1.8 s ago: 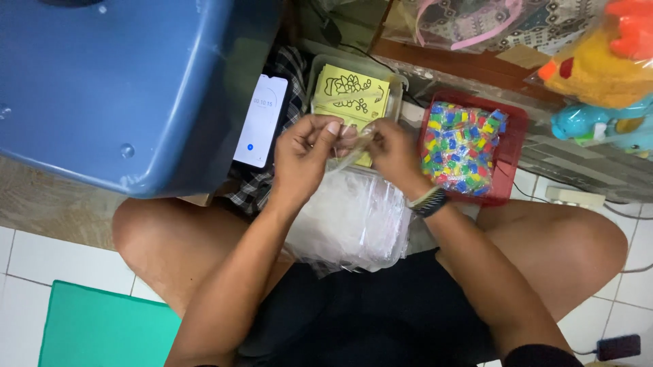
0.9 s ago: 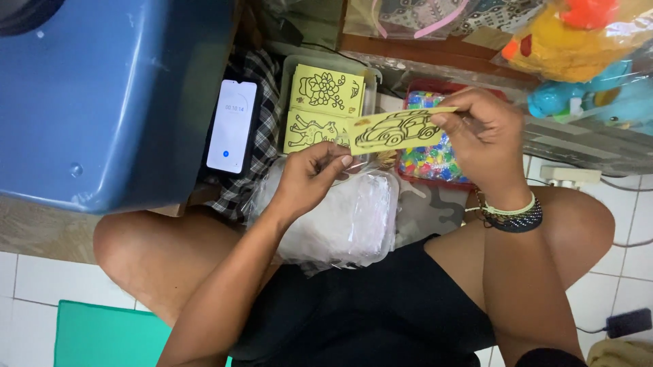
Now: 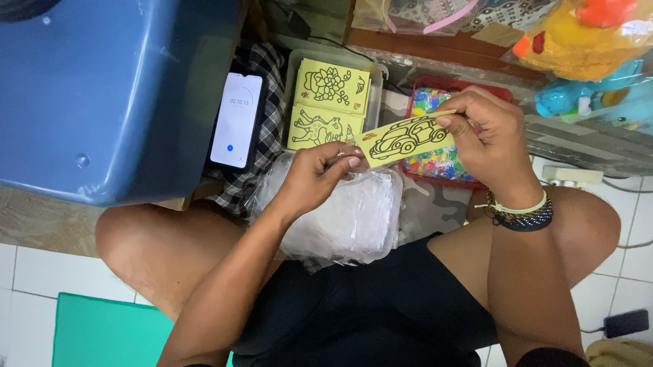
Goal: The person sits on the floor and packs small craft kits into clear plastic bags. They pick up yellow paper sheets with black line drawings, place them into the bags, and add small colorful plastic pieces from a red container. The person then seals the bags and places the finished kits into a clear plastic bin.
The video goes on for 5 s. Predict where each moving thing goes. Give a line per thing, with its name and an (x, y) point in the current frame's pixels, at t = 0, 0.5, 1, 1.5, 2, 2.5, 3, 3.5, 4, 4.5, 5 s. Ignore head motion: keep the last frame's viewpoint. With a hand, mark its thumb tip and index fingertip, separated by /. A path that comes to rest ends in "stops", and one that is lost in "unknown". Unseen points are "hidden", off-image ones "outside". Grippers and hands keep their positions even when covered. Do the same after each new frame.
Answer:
yellow sheet with car drawing: (405, 139) (405, 138) (394, 148) (398, 142) (400, 145) (393, 151) (389, 150) (383, 130) (387, 128) (401, 107) (404, 113)
left hand: (355, 161)/(361, 156) (357, 161)/(364, 162) (358, 165)/(359, 170) (354, 159)/(359, 164) (355, 160)/(360, 160) (353, 162)/(360, 154) (353, 163)/(359, 153) (344, 152)/(349, 138) (351, 156)/(355, 136) (358, 157)/(362, 144) (353, 160)/(360, 151)
right hand: (440, 111)/(435, 120) (440, 109)/(434, 117) (425, 120)/(422, 127) (431, 112)/(427, 121) (430, 116)/(428, 125) (420, 121)/(415, 127) (417, 120)/(414, 128) (404, 127)/(403, 129) (386, 147)/(388, 132) (386, 133)/(396, 103) (405, 122)/(411, 112)

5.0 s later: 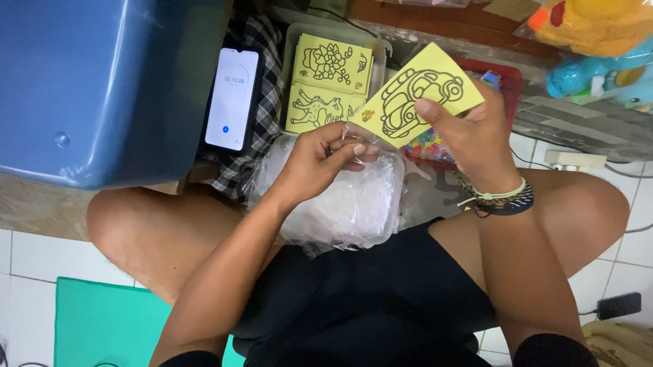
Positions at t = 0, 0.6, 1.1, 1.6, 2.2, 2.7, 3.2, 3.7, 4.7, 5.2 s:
yellow sheet with car drawing: (416, 97) (418, 105) (426, 104) (438, 101) (421, 111) (428, 104) (421, 108) (390, 133) (371, 147) (367, 142)
clear plastic bag: (371, 160) (381, 172) (381, 171) (385, 169) (388, 175) (383, 171) (383, 167) (380, 157) (378, 138) (376, 132)
left hand: (360, 147)/(368, 137) (367, 162)/(377, 154) (368, 160)/(378, 154) (369, 160)/(383, 150) (372, 168)/(385, 164) (368, 161)/(381, 151) (366, 157)/(377, 135) (365, 152)/(375, 137) (362, 147)/(363, 149) (355, 141)/(361, 132)
right hand: (417, 106)/(424, 96) (420, 114)/(447, 72) (429, 112)/(468, 52) (440, 111)/(475, 63) (430, 117)/(456, 85) (437, 110)/(461, 68) (430, 112)/(449, 73) (408, 122)/(406, 102) (392, 133)/(394, 110) (395, 128)/(399, 110)

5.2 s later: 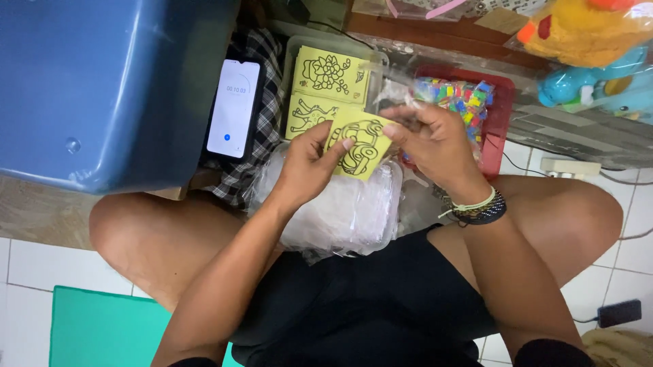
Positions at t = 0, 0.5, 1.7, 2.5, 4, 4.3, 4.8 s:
yellow sheet with car drawing: (358, 145) (370, 164) (366, 171) (369, 163) (371, 151) stops
clear plastic bag: (366, 135) (374, 157) (371, 166) (372, 162) (371, 151) stops
left hand: (347, 143)/(352, 135) (353, 139)/(361, 122) (355, 150)/(360, 140) (353, 148)/(358, 128) (348, 142)/(353, 125) (351, 140)/(354, 128) (344, 149)/(358, 133)
right hand: (385, 130)/(388, 112) (389, 123)/(386, 115) (395, 133)/(381, 137) (381, 136)/(380, 135) (354, 179)/(357, 133) (357, 171)/(358, 136) (384, 126)/(383, 119)

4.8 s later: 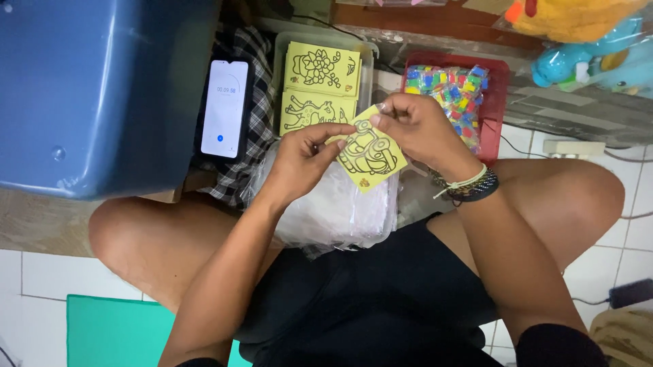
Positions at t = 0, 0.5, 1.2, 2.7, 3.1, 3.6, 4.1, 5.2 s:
yellow sheet with car drawing: (367, 150) (350, 125) (344, 134) (346, 160) (349, 163) (348, 162) (350, 153) (366, 159)
clear plastic bag: (368, 146) (353, 119) (346, 128) (351, 148) (355, 153) (352, 152) (355, 146) (369, 153)
small packet of colorful pieces: hidden hidden hidden (426, 103) (383, 125) (367, 144) (357, 159) (386, 172)
left hand: (339, 146)/(352, 129) (315, 121)/(316, 97) (317, 111)/(315, 87) (350, 143)/(353, 137) (354, 147)/(356, 141) (355, 146)/(359, 142) (348, 133)/(361, 124) (352, 144)/(361, 120)
right hand: (378, 122)/(377, 115) (376, 138)/(375, 130) (373, 145)/(374, 144) (423, 119)/(437, 105) (380, 135)/(387, 124) (373, 151)/(375, 149) (374, 144)/(375, 129) (399, 125)/(386, 118)

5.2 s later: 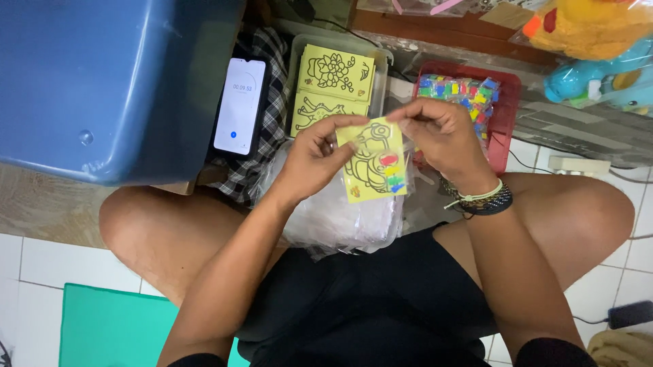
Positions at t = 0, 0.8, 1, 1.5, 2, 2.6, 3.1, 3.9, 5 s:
yellow sheet with car drawing: (371, 160) (362, 157) (354, 147) (352, 149) (351, 153) (354, 153) (352, 141) (562, 297) (470, 305)
clear plastic bag: (374, 154) (365, 140) (354, 130) (353, 133) (353, 150) (356, 153) (353, 144) (563, 300) (472, 306)
small packet of colorful pieces: (392, 172) (377, 172) (370, 158) (370, 162) (364, 159) (374, 165) (362, 159) (548, 301) hidden
left hand: (357, 144)/(367, 121) (350, 139)/(356, 116) (341, 136)/(344, 112) (339, 134)/(344, 111) (339, 136)/(341, 130) (333, 145)/(333, 133) (311, 118)/(310, 121) (342, 173)/(342, 165) (321, 192)/(326, 172)
right hand: (404, 126)/(392, 119) (392, 114)/(392, 114) (389, 121)/(401, 71) (378, 131)/(381, 91) (376, 139)/(376, 129) (369, 137)/(366, 118) (398, 132)/(398, 130) (553, 319)/(552, 320) (485, 309)/(486, 304)

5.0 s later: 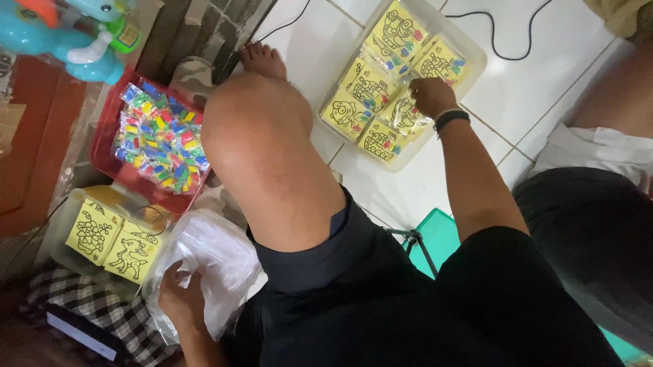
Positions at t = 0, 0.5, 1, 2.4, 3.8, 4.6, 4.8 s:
clear plastic bag: hidden hidden (161, 304) (144, 300) (147, 301) (133, 302) (118, 309)
left hand: (200, 273)/(181, 263) (187, 271)/(188, 271) (137, 307)/(140, 300) (131, 310)/(127, 298) (136, 300)/(129, 291) (131, 307)/(76, 318) (149, 307)/(89, 308)
right hand: (418, 100)/(415, 94) (389, 80)/(389, 71) (147, 144)/(119, 115) (130, 294)/(122, 281) (109, 299)/(105, 292) (102, 292)/(114, 286) (95, 313)/(112, 303)

